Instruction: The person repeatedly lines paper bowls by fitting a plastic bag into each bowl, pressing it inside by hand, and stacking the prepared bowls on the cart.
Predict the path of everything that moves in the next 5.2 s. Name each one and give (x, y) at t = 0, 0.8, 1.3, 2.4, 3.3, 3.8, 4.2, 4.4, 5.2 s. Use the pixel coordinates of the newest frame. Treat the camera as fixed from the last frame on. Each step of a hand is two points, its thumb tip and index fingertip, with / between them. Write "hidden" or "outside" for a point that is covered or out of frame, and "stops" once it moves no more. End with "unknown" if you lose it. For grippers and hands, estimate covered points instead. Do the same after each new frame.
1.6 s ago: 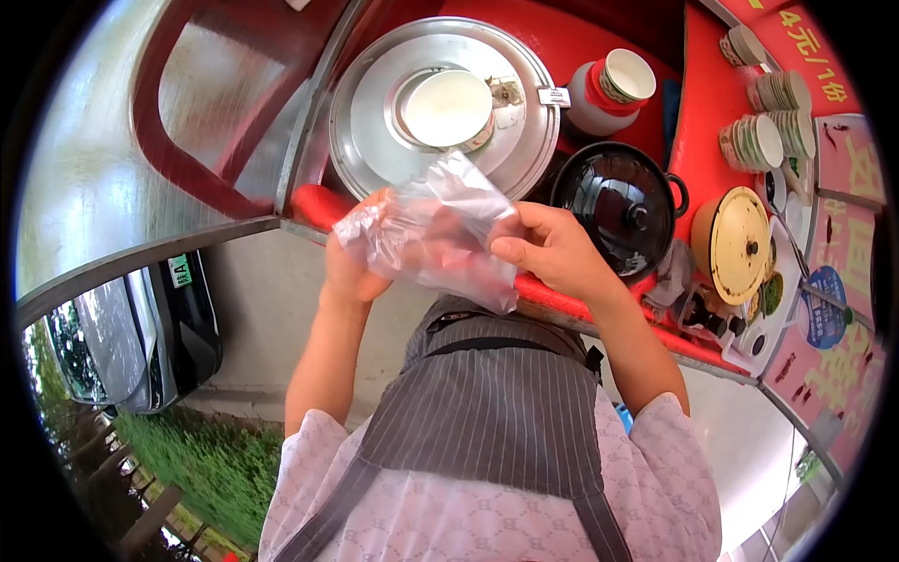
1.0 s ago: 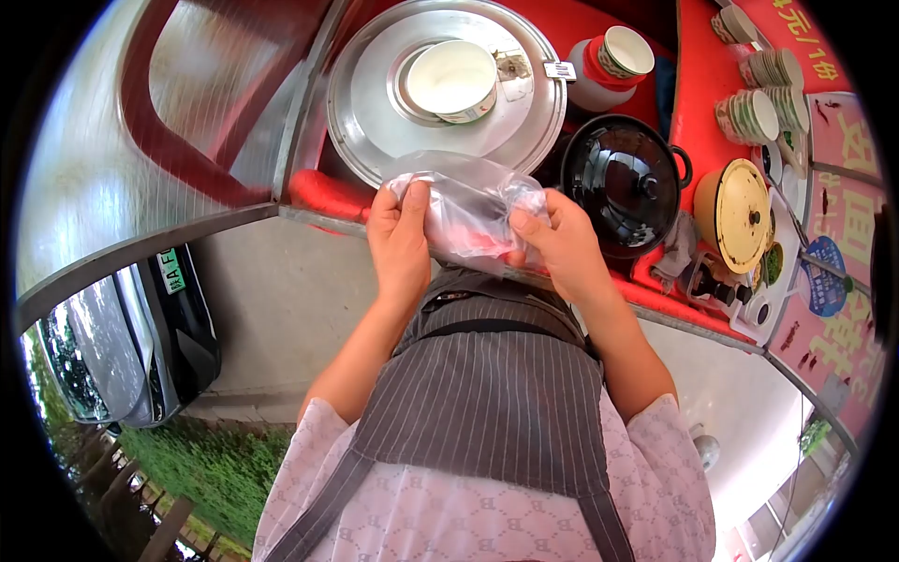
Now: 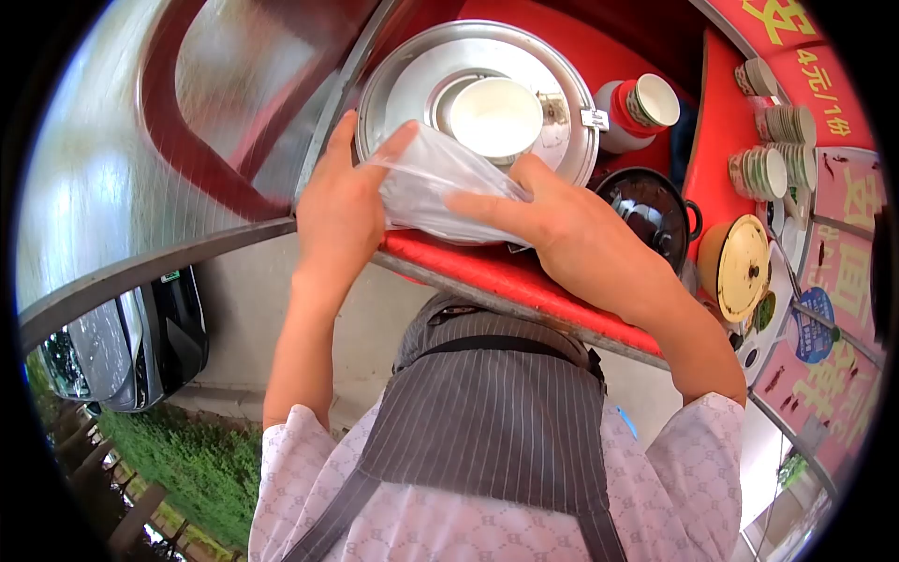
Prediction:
white paper bowl with green print: (496, 118) (496, 118) (506, 126) (477, 191) (576, 254) (610, 255) (749, 187) (800, 174) (780, 172)
clear plastic bag: (438, 183) (486, 92) (506, 126) (492, 203) (589, 260) (626, 261) (753, 189) (801, 175) hidden
left hand: (366, 186)/(408, 137) (451, 114)/(465, 49) (468, 140)/(483, 94) (429, 218)/(463, 169) (582, 290)/(548, 242) (609, 253)/(598, 224) (717, 279)/(676, 192) (663, 249)/(647, 202) outside
right hand: (548, 218)/(480, 193) (516, 97)/(495, 53) (528, 128)/(526, 79) (554, 248)/(539, 201) (569, 296)/(574, 274) (681, 281)/(679, 262) (765, 209)/(786, 186) (802, 194)/(816, 178) (791, 168)/(803, 152)

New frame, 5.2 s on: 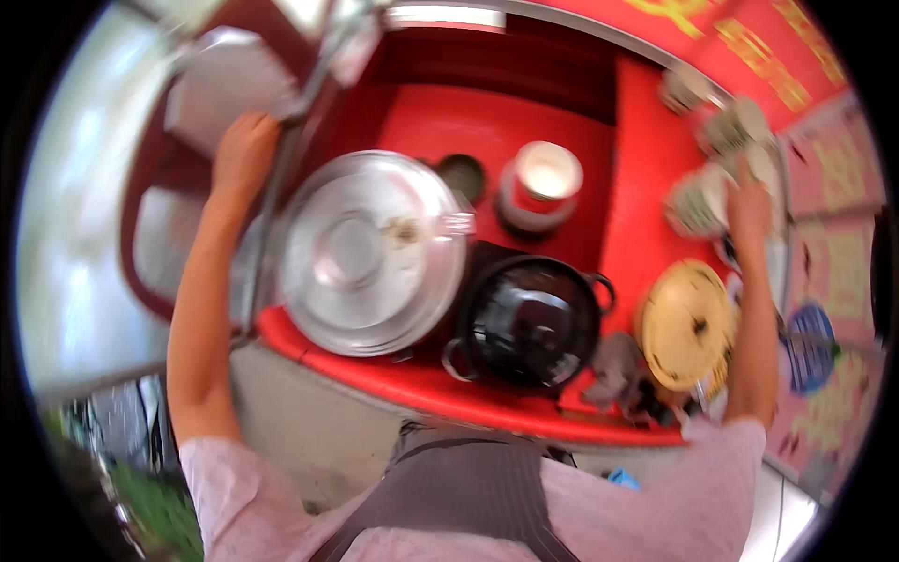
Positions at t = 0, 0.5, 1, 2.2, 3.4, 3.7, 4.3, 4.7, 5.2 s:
white paper bowl with green print: (549, 170) (549, 170) (549, 171) (476, 187) (327, 276) stops
clear plastic bag: hidden hidden hidden (294, 268) (283, 401) (294, 405) (303, 421) (287, 420) (302, 409)
left hand: (271, 131)/(273, 129) (221, 129)/(221, 113) (277, 197)/(266, 200) (319, 302)/(323, 302) (244, 392)/(262, 396) (266, 411)/(278, 411) (270, 404)/(277, 410) (263, 400)/(269, 403) (271, 394)/(273, 382)
right hand: (732, 184)/(744, 156) (574, 164)/(591, 185) (565, 177)/(580, 188) (506, 190)/(521, 207) (329, 420)/(343, 423) (330, 403)/(344, 412) (322, 413)/(327, 412) (299, 417)/(313, 428) (332, 405)/(342, 415)

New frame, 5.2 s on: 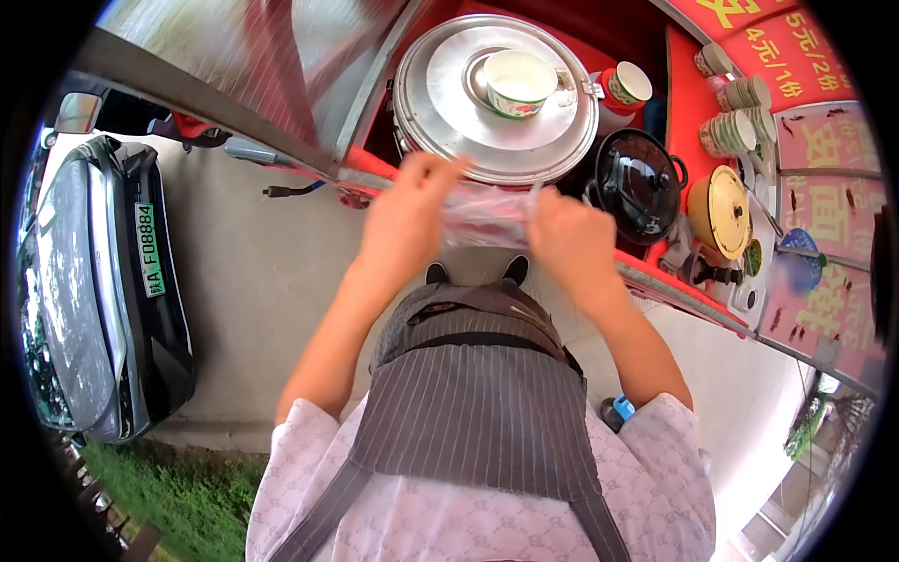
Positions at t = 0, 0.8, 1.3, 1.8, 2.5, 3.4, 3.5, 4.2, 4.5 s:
white paper bowl with green print: (520, 81) (520, 81) (521, 82) (539, 116) (530, 164) (619, 186) (625, 175) (763, 128) (742, 127)
clear plastic bag: (487, 215) (518, 58) (520, 84) (540, 122) (537, 165) (634, 180) (639, 172) (763, 128) (743, 127)
left hand: (434, 200)/(457, 172) (487, 52)/(502, 18) (486, 89)/(497, 59) (499, 133)/(507, 123) (470, 126)/(539, 133) (623, 172)/(589, 157) (629, 154)/(609, 146) (672, 182)/(647, 150) (645, 163)/(631, 136)
right hand: (532, 207)/(548, 216) (534, 49)/(531, 35) (534, 88)/(541, 60) (546, 117)/(537, 108) (566, 173)/(571, 154) (652, 202)/(648, 182) (691, 178)/(689, 162) (765, 147)/(772, 131) (757, 142)/(754, 119)

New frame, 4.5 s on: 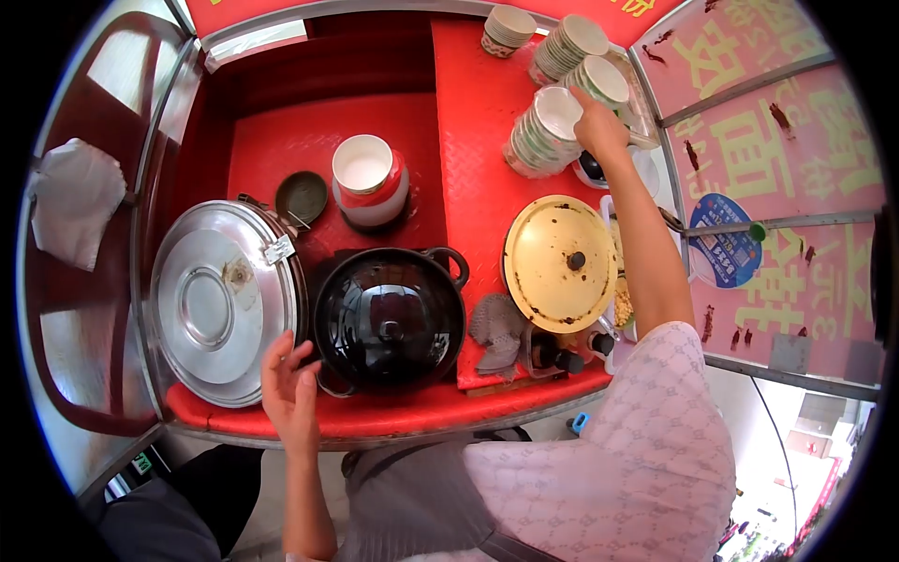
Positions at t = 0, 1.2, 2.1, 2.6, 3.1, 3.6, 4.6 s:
white paper bowl with green print: (362, 163) (374, 160) (211, 303) stops
clear plastic bag: hidden hidden (252, 443) (266, 464) (282, 437) (265, 443) (187, 367)
left hand: (307, 372)/(286, 339) (98, 273)/(96, 270) (213, 446)/(222, 415) (219, 474)/(228, 445) (255, 455)/(263, 445) (232, 445)/(238, 439) (159, 382)/(162, 347)
right hand: (590, 123)/(575, 88) (400, 152)/(412, 163) (274, 439)/(275, 424) (303, 456)/(307, 446) (305, 428)/(321, 427) (276, 426)/(297, 430) (211, 346)/(192, 338)

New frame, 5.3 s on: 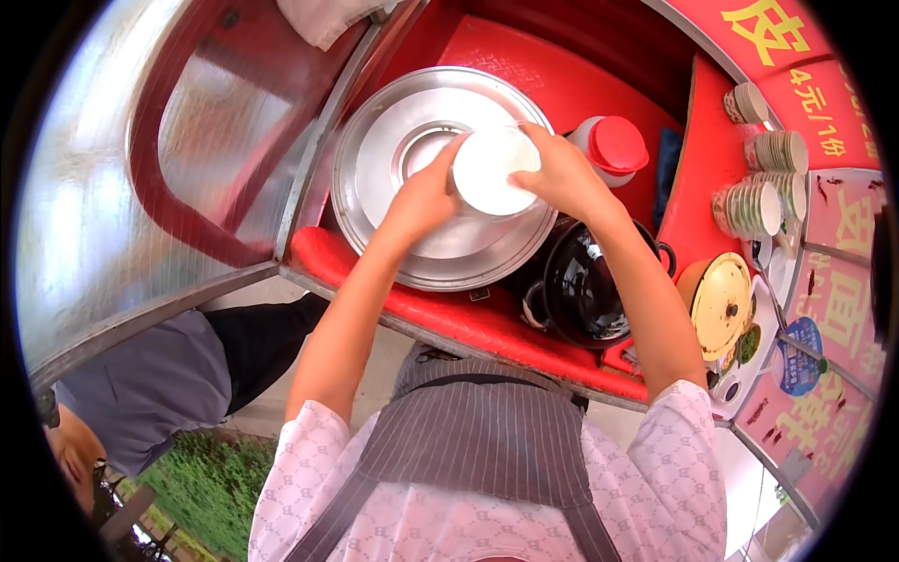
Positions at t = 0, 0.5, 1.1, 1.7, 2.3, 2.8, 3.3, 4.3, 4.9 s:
white paper bowl with green print: (497, 170) (520, 215) (467, 241) (552, 308) (590, 292) (805, 212) (766, 199) (751, 205) (757, 174)
clear plastic bag: (497, 170) (522, 218) (488, 259) (555, 310) (596, 296) (805, 212) (766, 199) hidden hidden
tall stack of lined paper bowls: (747, 209) (747, 209) (747, 209) (747, 209) (747, 209) (747, 209) (747, 209) (747, 209) (741, 175)
left hand: (451, 192)/(462, 138) (482, 234)/(489, 213) (402, 252)/(470, 220) (533, 325)/(508, 285) (570, 316)/(568, 259) (608, 328)/(589, 267) (611, 329)/(606, 293) (598, 338)/(602, 313) (596, 329)/(595, 307)
right hand: (521, 175)/(522, 128) (527, 220)/(520, 188) (552, 292)/(551, 243) (587, 338)/(588, 324) (624, 318)/(636, 284) (805, 234)/(824, 219) (780, 219)/(783, 192) (753, 195)/(762, 181) (755, 189)/(752, 181)

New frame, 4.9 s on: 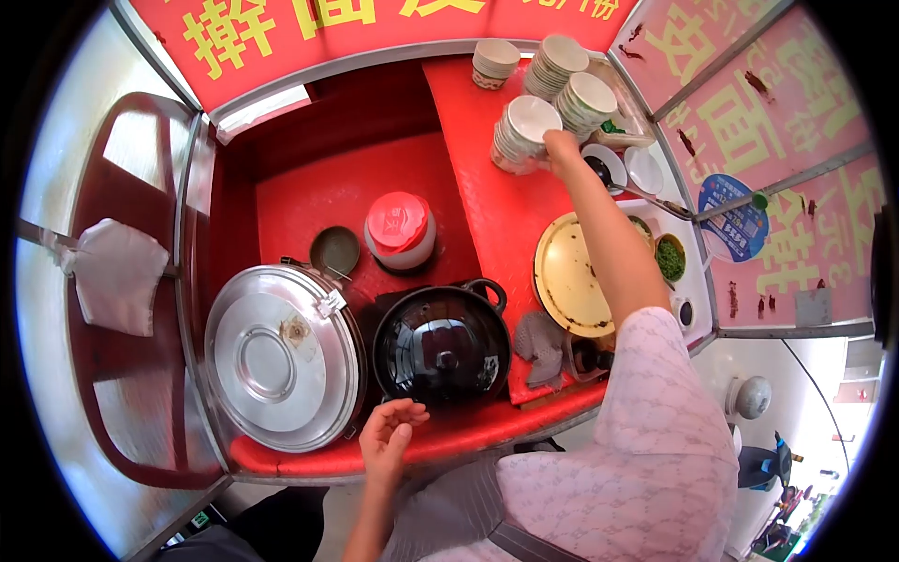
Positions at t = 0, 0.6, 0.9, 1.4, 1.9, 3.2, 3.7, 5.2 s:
white paper bowl with green print: (532, 119) (530, 80) stops
tall stack of lined paper bowls: (524, 135) (527, 92) stops
short stack of paper bowls: (494, 63) (494, 63) (496, 58) (426, 76) (384, 203) (378, 214) stops
clear plastic bag: hidden hidden hidden hidden hidden (300, 472) (297, 489) (232, 436)
left hand: (406, 425)/(406, 403) (392, 410)/(392, 390) (391, 422)/(385, 398) (394, 421)/(388, 399) (172, 328)/(171, 325) (276, 477)/(288, 473) (252, 489)/(260, 469) (205, 443)/(204, 412)
right hand: (540, 135)/(538, 129) (468, 91)/(484, 88) (474, 53)/(500, 54) (438, 95)/(428, 92) (403, 186)/(401, 180) (295, 395)/(311, 396) (340, 494)/(334, 484) (269, 442)/(248, 436)

